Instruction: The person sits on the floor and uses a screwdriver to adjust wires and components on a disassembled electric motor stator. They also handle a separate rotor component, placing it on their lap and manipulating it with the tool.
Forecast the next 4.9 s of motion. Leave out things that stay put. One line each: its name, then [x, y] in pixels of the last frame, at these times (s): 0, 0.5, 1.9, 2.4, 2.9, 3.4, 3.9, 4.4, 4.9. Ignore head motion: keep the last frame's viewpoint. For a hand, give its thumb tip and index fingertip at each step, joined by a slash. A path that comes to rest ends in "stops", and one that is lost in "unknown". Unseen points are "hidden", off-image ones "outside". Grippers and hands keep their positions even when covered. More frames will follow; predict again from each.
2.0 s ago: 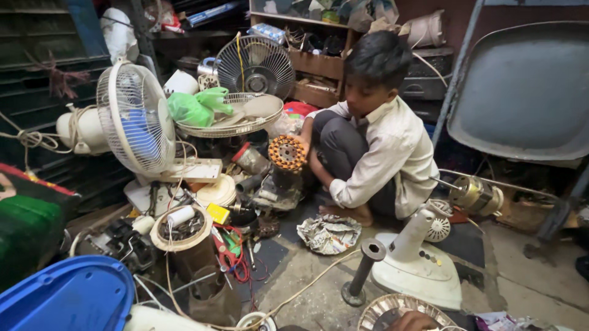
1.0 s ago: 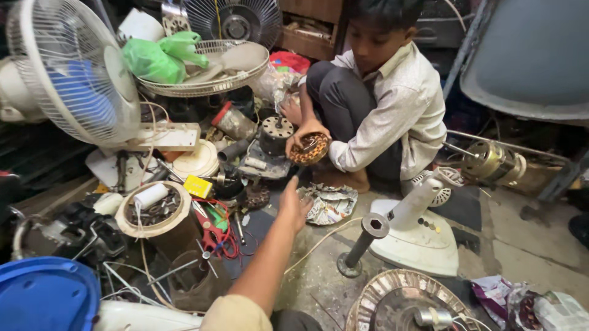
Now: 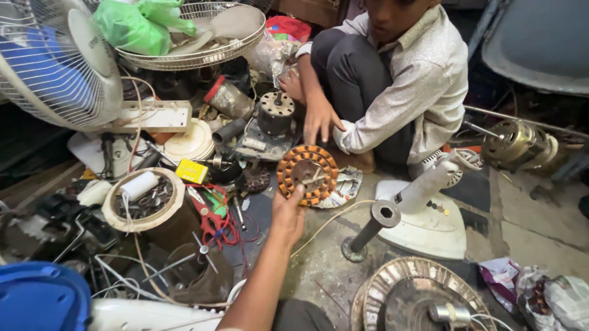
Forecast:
orange copper-wound stator disc: [307, 175] [321, 214] outside outside outside outside outside outside outside
round ceiling fan motor with capacitor: [423, 303] [429, 315] outside stops
left hand: [303, 183]/[295, 167] [315, 218]/[306, 201] outside outside outside outside outside outside outside
right hand: [443, 304]/[439, 305] [460, 313]/[451, 310] outside outside outside outside outside outside outside

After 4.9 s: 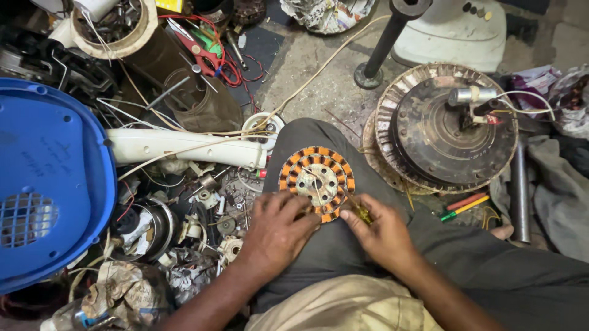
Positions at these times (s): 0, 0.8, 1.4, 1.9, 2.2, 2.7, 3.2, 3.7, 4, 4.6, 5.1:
orange copper-wound stator disc: [317, 184] [316, 183] [317, 182] [317, 182] [319, 181] [375, 189] outside outside outside outside outside
small yellow screwdriver: [358, 209] [380, 197] [384, 196] [399, 204] [429, 224] [432, 219] outside outside outside outside [543, 185]
left hand: [315, 231]/[317, 215] [305, 212]/[309, 200] [315, 214]/[316, 206] [319, 221]/[292, 158] [336, 223]/[316, 145] [368, 176]/[378, 174] [460, 204]/[486, 199] [339, 153]/[353, 141] [342, 134]/[347, 109] [414, 191]/[416, 174] [446, 128]/[456, 107]
right hand: [342, 216]/[342, 208] [359, 198]/[359, 196] [366, 200]/[364, 197] [382, 207]/[380, 200] [409, 216]/[407, 210] [424, 224]/[408, 203] outside outside outside [582, 191]/[584, 181] [513, 163]/[521, 157]

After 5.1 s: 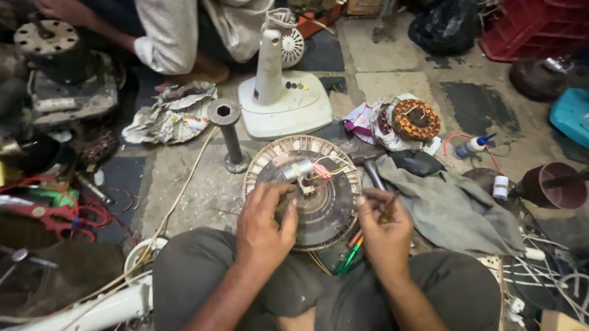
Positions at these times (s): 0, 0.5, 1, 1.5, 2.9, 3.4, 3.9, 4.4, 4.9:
small yellow screwdriver: [387, 210] [358, 205] [335, 194] [337, 195] [331, 192] [328, 197] [326, 195] [336, 193] [354, 213]
left hand: [291, 205]/[289, 188] [302, 213]/[285, 171] [301, 203]/[291, 162] [307, 210]/[308, 192] [298, 203]/[279, 162] [301, 203]/[281, 161] [301, 203]/[279, 162] [299, 186]/[293, 166] [320, 181]/[321, 181]
right hand: [361, 202]/[365, 194] [341, 197]/[343, 183] [318, 191]/[316, 183] [322, 197]/[320, 189] [316, 192]/[316, 185] [314, 194]/[316, 184] [312, 194]/[315, 183] [326, 192]/[331, 179] [352, 226]/[351, 204]

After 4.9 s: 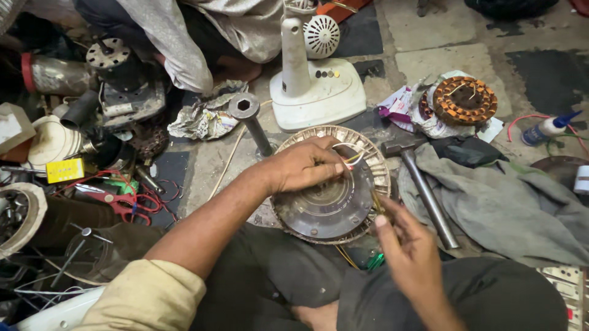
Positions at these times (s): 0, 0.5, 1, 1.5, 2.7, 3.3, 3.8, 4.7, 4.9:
small yellow screwdriver: [379, 207] [360, 218] [353, 206] [358, 209] [356, 207] [359, 208] [357, 208] [354, 205] [360, 209]
right hand: [377, 221]/[377, 197] [352, 220]/[355, 201] [358, 213]/[351, 200] [351, 212]/[349, 198] [353, 209]/[352, 199] [352, 212]/[354, 199] [354, 209]/[357, 198] [354, 206]/[352, 200] [353, 211]/[357, 199]

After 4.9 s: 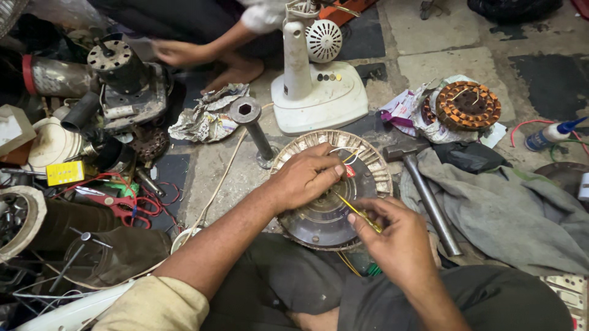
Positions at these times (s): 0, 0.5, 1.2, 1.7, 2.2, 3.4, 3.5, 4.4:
small yellow screwdriver: [362, 215] [354, 210] [360, 216] [360, 215] [374, 198] [355, 193] stops
left hand: [339, 173]/[340, 172] [340, 173]/[342, 170] [339, 173]/[339, 174] [341, 172]/[342, 170] [310, 165]/[316, 155] [329, 198]/[306, 158] stops
right hand: [354, 217]/[359, 205] [358, 216]/[356, 209] [354, 217]/[355, 204] [353, 220]/[356, 204] [355, 187]/[354, 181] [337, 179]/[335, 182] [336, 180]/[336, 183] [338, 173]/[337, 180]

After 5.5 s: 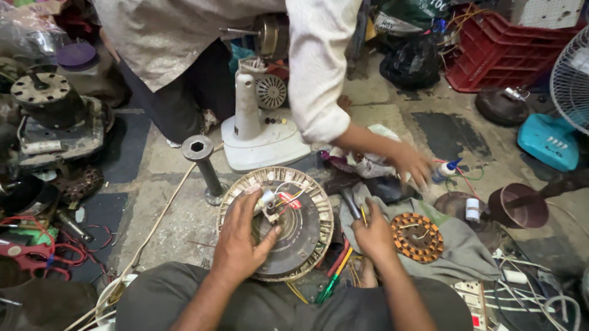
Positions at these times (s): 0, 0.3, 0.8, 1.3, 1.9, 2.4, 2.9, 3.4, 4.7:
small yellow screwdriver: [364, 216] [362, 218] [367, 217] [369, 213] [374, 242] [335, 226] [353, 215] [328, 204] [316, 241]
left hand: [277, 229]/[257, 188] [278, 230]/[258, 188] [279, 232]/[259, 190] [280, 230]/[259, 190] [277, 228]/[259, 189] [278, 228]/[259, 190] [262, 238]/[236, 196] [273, 238]/[261, 212] [282, 246]/[277, 245]
right hand: [359, 221]/[370, 198] [354, 224]/[374, 200] [357, 222]/[381, 199] [364, 217]/[379, 190] [368, 214]/[368, 198] [340, 238]/[340, 212] [348, 221]/[352, 204] [315, 197]/[319, 189] [294, 228]/[295, 231]

